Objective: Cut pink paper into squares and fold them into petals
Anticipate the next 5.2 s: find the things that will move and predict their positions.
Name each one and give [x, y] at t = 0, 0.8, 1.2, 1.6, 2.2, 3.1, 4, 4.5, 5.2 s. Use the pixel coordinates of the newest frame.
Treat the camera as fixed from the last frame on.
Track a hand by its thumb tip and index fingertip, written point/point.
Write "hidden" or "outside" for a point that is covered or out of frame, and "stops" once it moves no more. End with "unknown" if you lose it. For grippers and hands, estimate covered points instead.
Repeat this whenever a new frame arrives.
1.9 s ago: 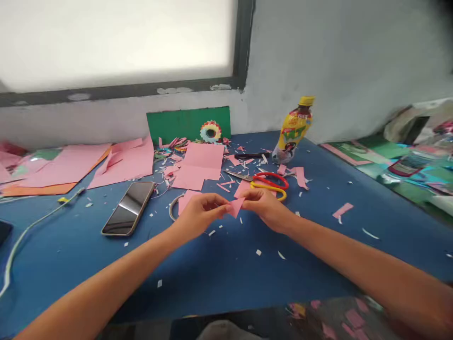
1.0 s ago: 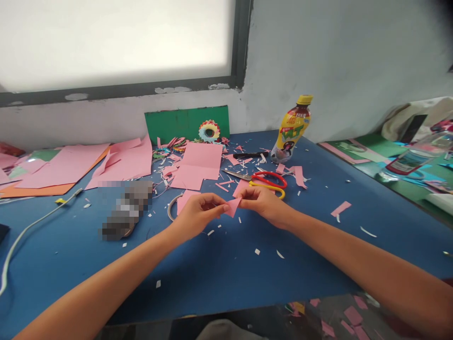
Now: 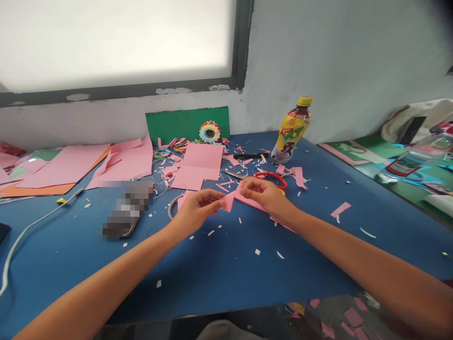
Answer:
small folded pink paper: [228, 201] [229, 214] [238, 204] [228, 203] [233, 208] [233, 223] [233, 220] [231, 216] [234, 230]
left hand: [227, 201]/[227, 198] [233, 211]/[233, 220] [233, 213]/[233, 220] [226, 205]/[220, 205] [237, 217]/[239, 206] [229, 218]/[233, 219] [229, 215]/[229, 211] [226, 212]/[226, 211] [228, 223]/[226, 224]
right hand: [238, 191]/[243, 192] [229, 209]/[230, 208] [238, 192]/[240, 197] [234, 200]/[232, 193] [234, 204]/[233, 197] [238, 215]/[232, 215] [232, 212]/[228, 208] [232, 212]/[231, 210] [229, 218]/[230, 221]

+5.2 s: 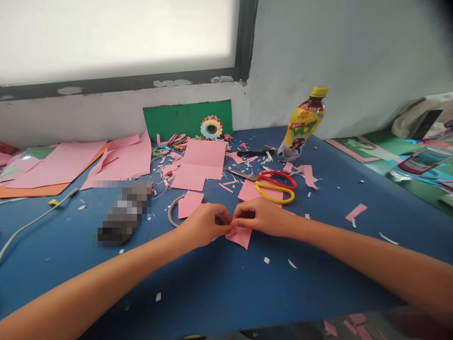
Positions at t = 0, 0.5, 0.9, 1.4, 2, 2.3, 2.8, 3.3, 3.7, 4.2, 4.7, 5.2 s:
left hand: [233, 228]/[231, 229] [223, 230]/[231, 232] [225, 233]/[232, 236] [222, 238]/[229, 236] [224, 239]/[232, 237] [225, 240]/[235, 237] [224, 238]/[234, 237] [225, 241]/[227, 241] [234, 232]/[228, 235] [238, 239]/[233, 241] [232, 242]/[237, 242] [232, 244]/[236, 243]
right hand: [234, 222]/[235, 225] [244, 228]/[236, 230] [250, 226]/[239, 231] [250, 228]/[242, 232] [250, 229]/[243, 233] [252, 228]/[244, 233] [246, 231]/[236, 230] [254, 231]/[246, 224] [250, 237]/[235, 224] [250, 243]/[244, 240] [246, 228]/[247, 231] [245, 226]/[248, 231]

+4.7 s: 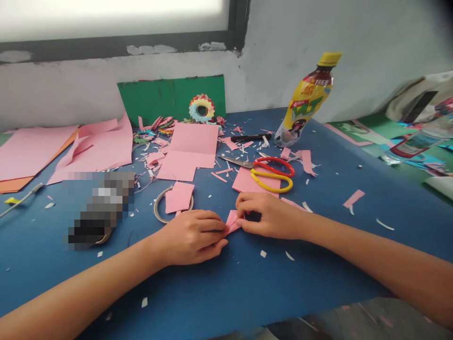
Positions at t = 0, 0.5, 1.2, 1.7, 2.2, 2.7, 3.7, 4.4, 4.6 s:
left hand: [226, 240]/[232, 238] [226, 241]/[230, 239] [223, 243]/[228, 238] [225, 246]/[232, 236] [227, 247]/[231, 239] [212, 249]/[228, 245] [223, 254]/[231, 241] [211, 256]/[226, 246] [218, 254]/[233, 238]
right hand: [241, 222]/[242, 226] [239, 220]/[243, 225] [238, 222]/[243, 226] [238, 219]/[240, 225] [238, 225]/[237, 220] [244, 221]/[241, 213] [248, 233]/[235, 234] [257, 221]/[251, 231] [252, 215]/[238, 222]

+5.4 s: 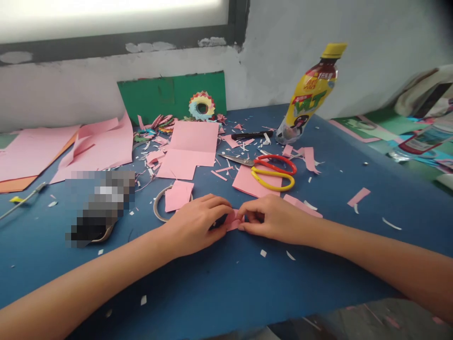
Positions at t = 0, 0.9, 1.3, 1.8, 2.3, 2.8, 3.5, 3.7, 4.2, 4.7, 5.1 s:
left hand: [232, 223]/[236, 220] [224, 218]/[223, 224] [223, 221]/[223, 222] [218, 224]/[224, 227] [212, 233]/[211, 235] [214, 237]/[222, 229] [213, 236]/[228, 224] [215, 236]/[227, 222] [218, 236]/[217, 230] [211, 241]/[213, 235] [221, 233]/[218, 228]
right hand: [244, 225]/[240, 227] [234, 213]/[227, 214] [231, 217]/[230, 217] [241, 221]/[231, 220] [242, 221]/[234, 222] [241, 223]/[235, 223] [244, 221]/[235, 224] [245, 222]/[234, 223] [245, 223]/[233, 224] [255, 217]/[243, 221] [233, 237]/[227, 227]

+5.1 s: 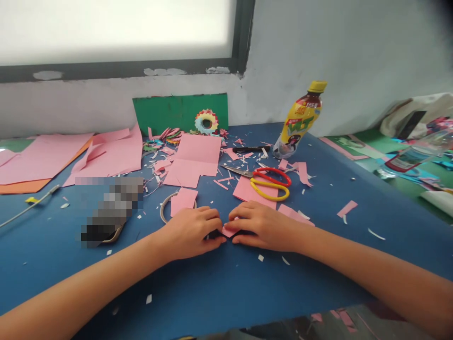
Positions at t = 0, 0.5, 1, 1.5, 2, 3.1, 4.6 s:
small folded pink paper: [230, 230] [232, 226] [234, 226] stops
left hand: [224, 237]/[221, 232] [228, 237]/[221, 237] [232, 242]/[223, 242] [231, 233]/[234, 231] [227, 239]/[236, 236] [219, 255]/[237, 238] [234, 228]/[235, 227]
right hand: [234, 241]/[229, 232] [235, 240]/[233, 238] [242, 234]/[246, 239] [237, 223]/[240, 227] [234, 223]/[244, 225] [241, 228]/[241, 225] [241, 228]/[241, 225]

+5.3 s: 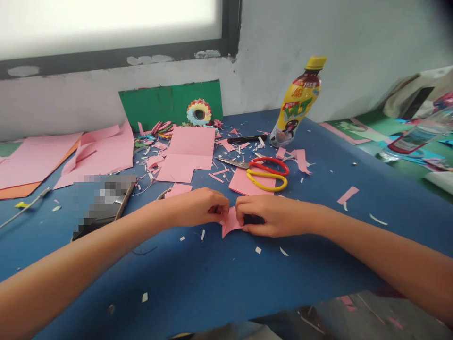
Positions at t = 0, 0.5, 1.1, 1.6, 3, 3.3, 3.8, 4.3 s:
small folded pink paper: [231, 221] [226, 220] [227, 221] [228, 218] [224, 209] [225, 209] [226, 211] [226, 207]
left hand: [225, 221]/[222, 222] [218, 224]/[220, 227] [223, 220]/[228, 217] [223, 221]/[224, 222] [218, 216]/[223, 212] [220, 218]/[226, 217] [223, 214]/[226, 211] [232, 216]/[227, 216]
right hand: [246, 229]/[241, 229] [238, 224]/[234, 225] [232, 219]/[226, 217] [232, 219]/[235, 216] [233, 213]/[226, 212] [232, 216]/[227, 218] [232, 212]/[225, 210] [228, 209]/[227, 207]

